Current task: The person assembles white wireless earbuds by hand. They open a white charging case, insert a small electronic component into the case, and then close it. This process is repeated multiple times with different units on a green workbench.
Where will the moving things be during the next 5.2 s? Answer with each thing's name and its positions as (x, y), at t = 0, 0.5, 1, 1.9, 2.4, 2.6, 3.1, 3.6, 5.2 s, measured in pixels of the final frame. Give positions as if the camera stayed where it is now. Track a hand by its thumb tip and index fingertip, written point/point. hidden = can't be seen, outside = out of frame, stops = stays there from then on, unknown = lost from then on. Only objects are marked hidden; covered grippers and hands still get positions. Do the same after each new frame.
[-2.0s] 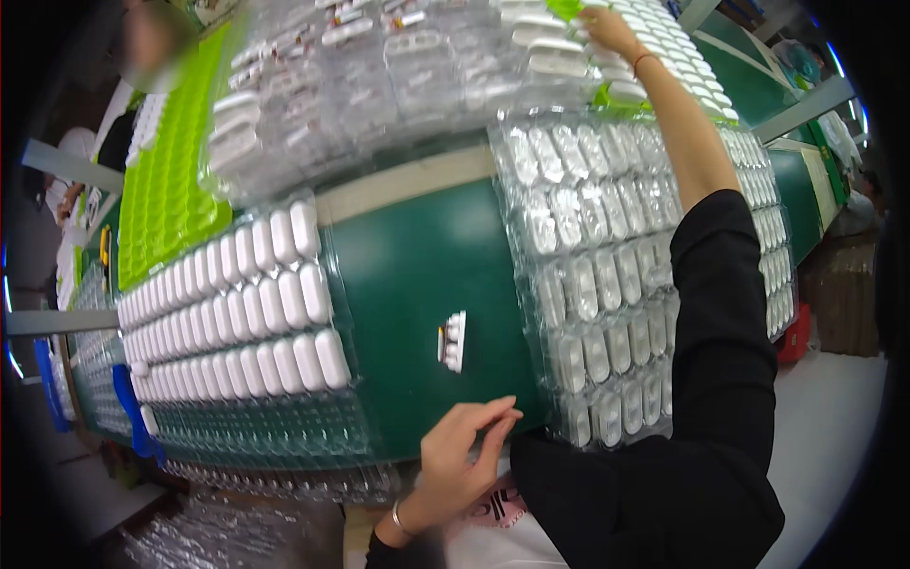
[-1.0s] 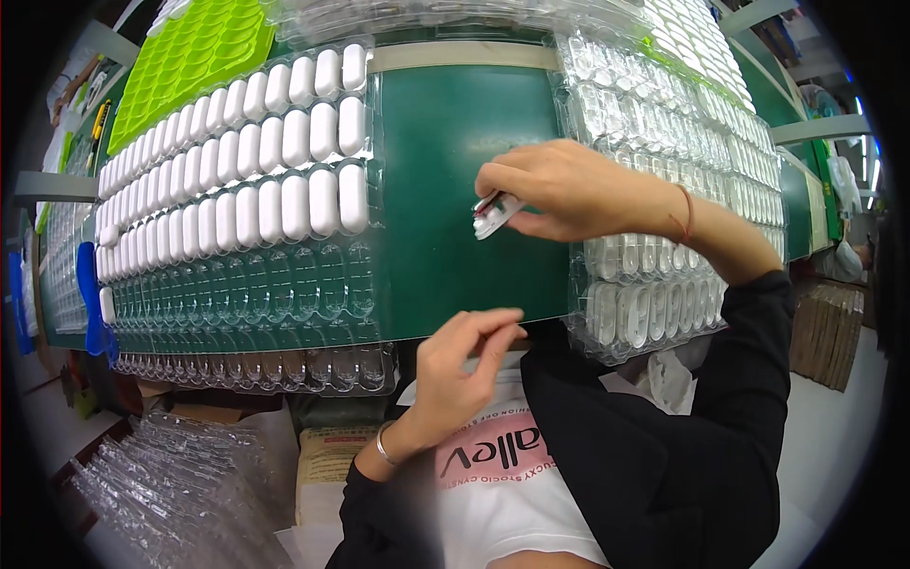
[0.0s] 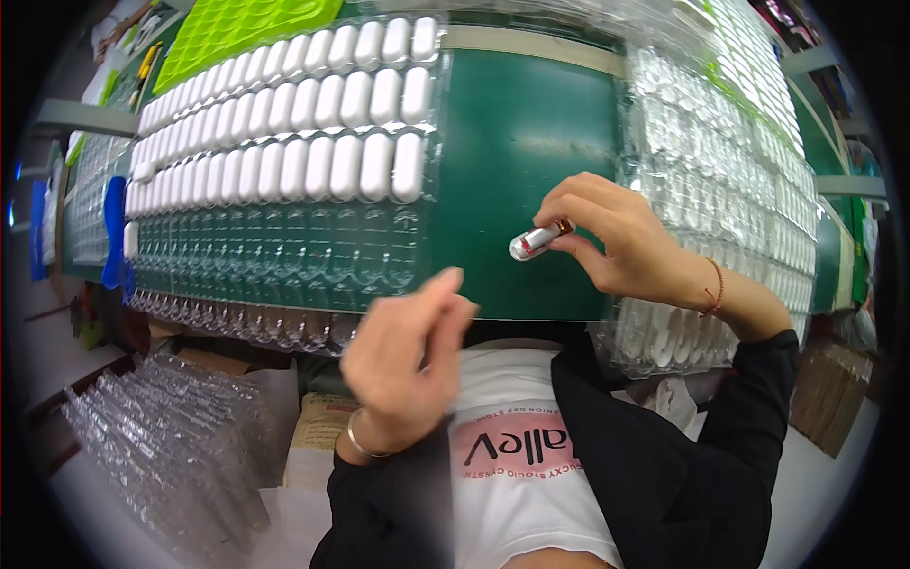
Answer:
white electronic insert with battery: (539, 239) (521, 221) stops
white charging case body: (131, 240) (131, 240) hidden hidden (109, 225) (127, 230) (582, 279) stops
white charging case lid: hidden hidden hidden (667, 332) (718, 278) (690, 251) (631, 248) (629, 244) (621, 250)
left hand: (445, 298)/(446, 272) (379, 200)/(377, 184) (131, 229)/(125, 224) (133, 218)/(129, 219) (111, 225)/(101, 232) (128, 244)/(116, 240) (573, 301)/(555, 238) (570, 295)/(557, 237) (569, 289)/(557, 230)
right hand: (561, 244)/(555, 229) (576, 235)/(564, 201) (731, 262)/(726, 252) (654, 338)/(669, 336) (711, 293)/(718, 259) (689, 272)/(673, 230) (624, 283)/(626, 233) (620, 279)/(620, 236) (617, 284)/(621, 241)

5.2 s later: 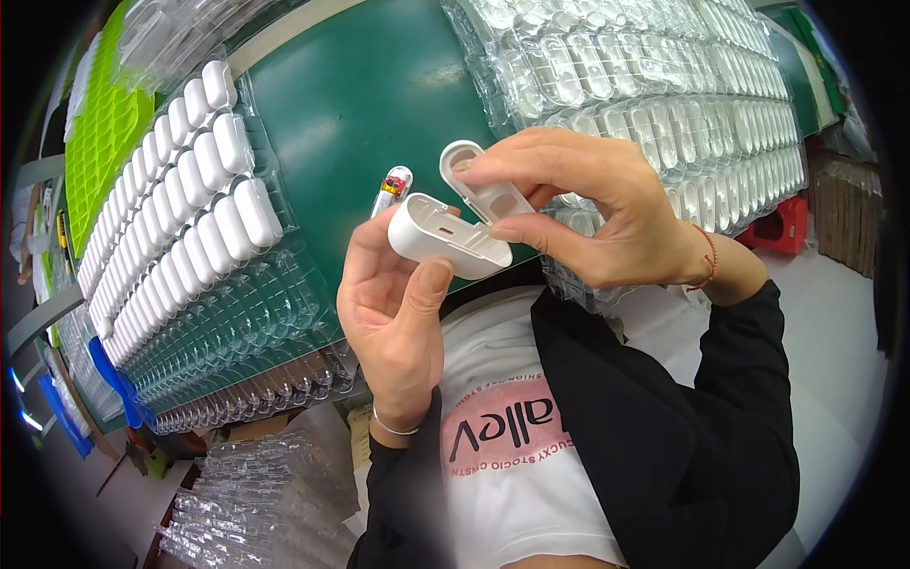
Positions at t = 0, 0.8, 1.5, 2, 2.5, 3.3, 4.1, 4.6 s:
white charging case body: (446, 239) (440, 245) (443, 243) (469, 237) (471, 230) (418, 227) hidden outside
white charging case lid: (483, 185) (486, 187) (484, 182) (483, 175) (481, 177) (416, 177) hidden hidden
left hand: (436, 267)/(408, 197) (437, 269)/(400, 203) (439, 273)/(403, 209) (462, 263)/(435, 202) (480, 255)/(429, 198) (432, 248)/(383, 201) (440, 285)/(421, 252) (394, 324)/(380, 303)
right hand: (507, 224)/(468, 178) (507, 224)/(471, 183) (510, 219)/(471, 180) (512, 203)/(478, 177) (518, 207)/(480, 182) (488, 238)/(450, 209) unknown

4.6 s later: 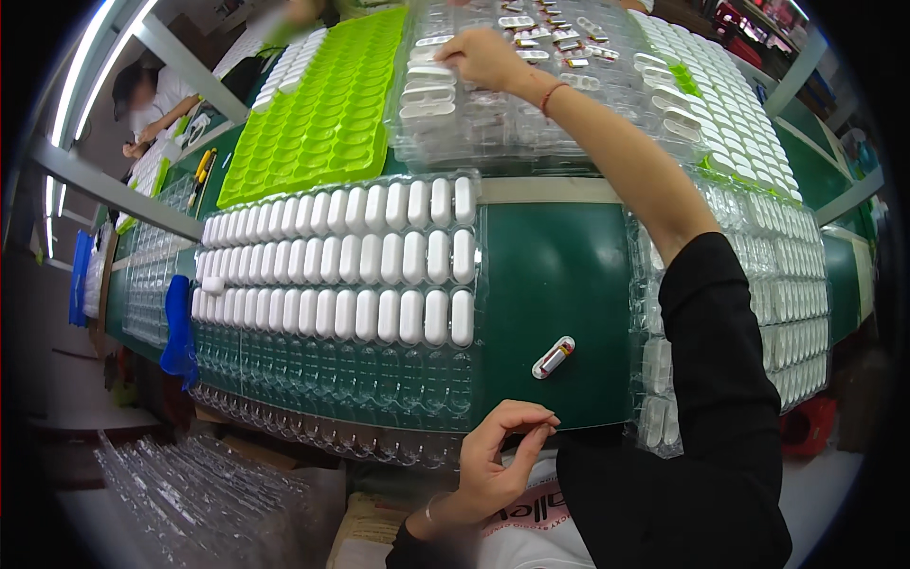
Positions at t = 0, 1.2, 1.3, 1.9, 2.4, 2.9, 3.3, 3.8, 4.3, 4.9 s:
white charging case body: (213, 284) (212, 249) (216, 256) (557, 415) (614, 399) (621, 403) (627, 404) (627, 420) (610, 418) (584, 433)
white charging case lid: hidden hidden hidden (703, 416) (636, 412) (636, 391) (635, 383) (628, 390) (616, 388) (590, 408)
left hand: (537, 432)/(542, 415) (216, 261)/(207, 249) (229, 272)/(219, 258) (532, 414)/(547, 411) (600, 398)/(598, 356) (604, 406)/(596, 356) (611, 413)/(600, 361) (610, 436)/(600, 382) (594, 429)/(575, 382) (582, 448)/(570, 400)
right hand: (450, 63)/(439, 58) (737, 358)/(732, 346) (732, 362)/(729, 352) (701, 418)/(711, 417) (639, 420)/(641, 409) (637, 401)/(640, 388) (633, 401)/(641, 392) (635, 405)/(638, 403) (622, 408)/(624, 398) (588, 440)/(594, 438)

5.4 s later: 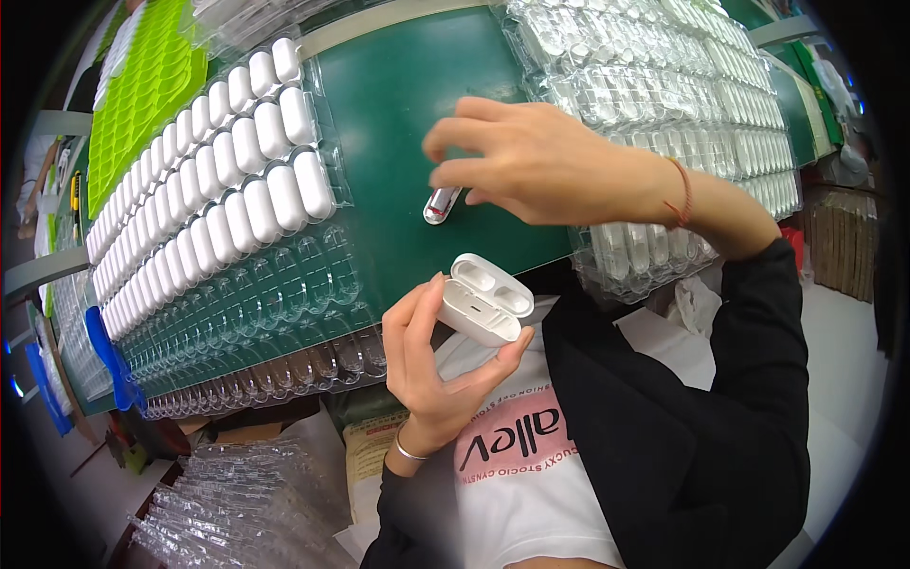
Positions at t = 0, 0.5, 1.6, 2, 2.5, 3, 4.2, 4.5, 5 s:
white electronic insert with battery: (444, 201) (419, 161) (439, 220) (429, 241) (436, 225) (429, 227) hidden hidden hidden
white charging case body: (478, 313) (491, 309) (422, 269) (435, 269) (445, 255) (442, 255) (486, 360) (485, 364) (483, 352)
white charging case lid: (492, 283) (507, 278) (398, 221) (422, 210) (429, 196) (425, 198) (490, 371) (489, 375) (506, 350)
left hand: (513, 329)/(440, 276) (527, 325)/(456, 270) (470, 263)/(366, 239) (475, 262)/(382, 241) (476, 254)/(393, 215) (470, 250)/(388, 219) (477, 375)/(475, 346) (481, 376)/(472, 349) (496, 367)/(490, 357)
right hand: (471, 196)/(459, 187) (420, 143)/(420, 135) (461, 222)/(454, 207) (469, 244)/(464, 235) (464, 233)/(460, 226) (464, 240)/(456, 232) (511, 359)/(490, 343) (509, 360)/(486, 346) (510, 367)/(492, 342)

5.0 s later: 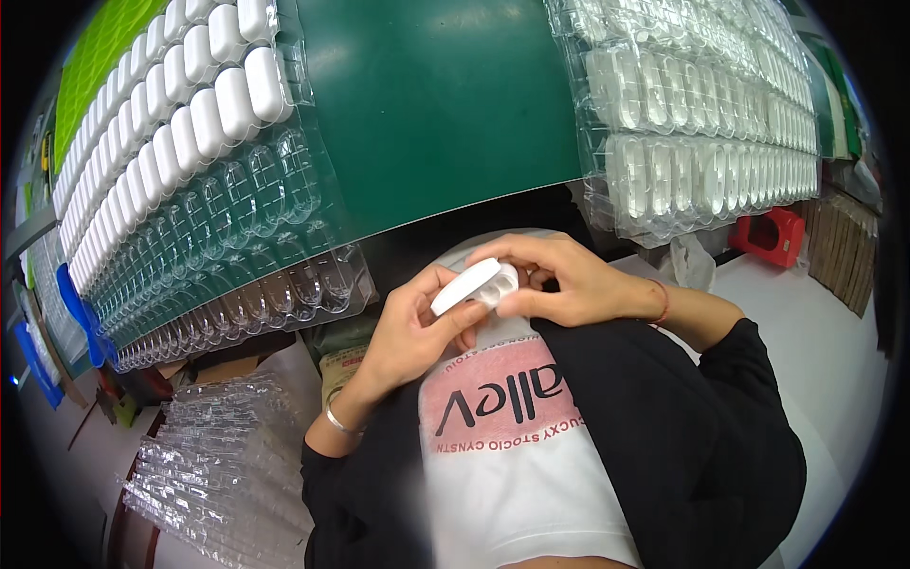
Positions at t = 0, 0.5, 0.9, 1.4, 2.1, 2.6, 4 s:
white charging case body: (466, 286) (483, 284) (502, 270) (510, 221) hidden (55, 139) (64, 128)
white charging case lid: (493, 286) (488, 278) (509, 265) (516, 214) hidden hidden (64, 127)
left hand: (480, 305)/(474, 292) (461, 330)/(423, 263) (478, 347)/(432, 264) (500, 250)/(469, 186) unknown
right hand: (497, 307)/(477, 275) (495, 320)/(489, 275) (516, 301)/(506, 253) (552, 243)/(502, 185) (517, 149)/(466, 89) (534, 94)/(509, 54) (627, 65)/(608, 24)

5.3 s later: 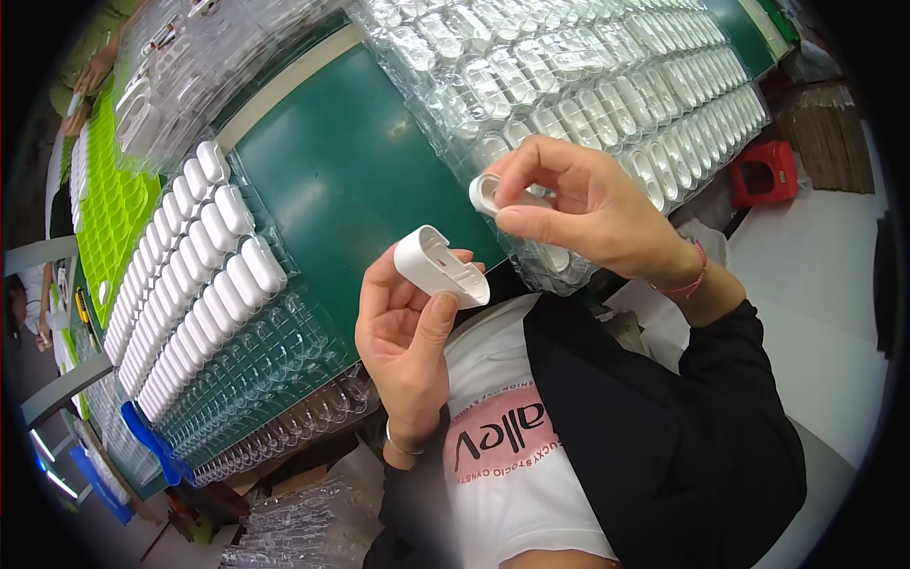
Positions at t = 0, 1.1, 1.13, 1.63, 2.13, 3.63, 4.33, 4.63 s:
white charging case body: (439, 267) (416, 275) (412, 276) (441, 260) (441, 257) (231, 108) (151, 85) (145, 79)
white charging case lid: (499, 198) (450, 232) (450, 232) (455, 213) (451, 209) (229, 82) (148, 77) (139, 69)
left hand: (450, 295)/(412, 238) (432, 297)/(386, 253) (428, 297)/(384, 252) (436, 287)/(405, 233) (443, 280)/(406, 234) (388, 307)/(364, 282) (391, 315)/(384, 301) (391, 316)/(387, 300)
right hand: (510, 214)/(507, 204) (473, 259)/(435, 223) (473, 258)/(435, 222) (478, 235)/(446, 214) (481, 237)/(450, 217) (259, 100)/(238, 94) (157, 68)/(155, 72) (155, 65)/(152, 70)

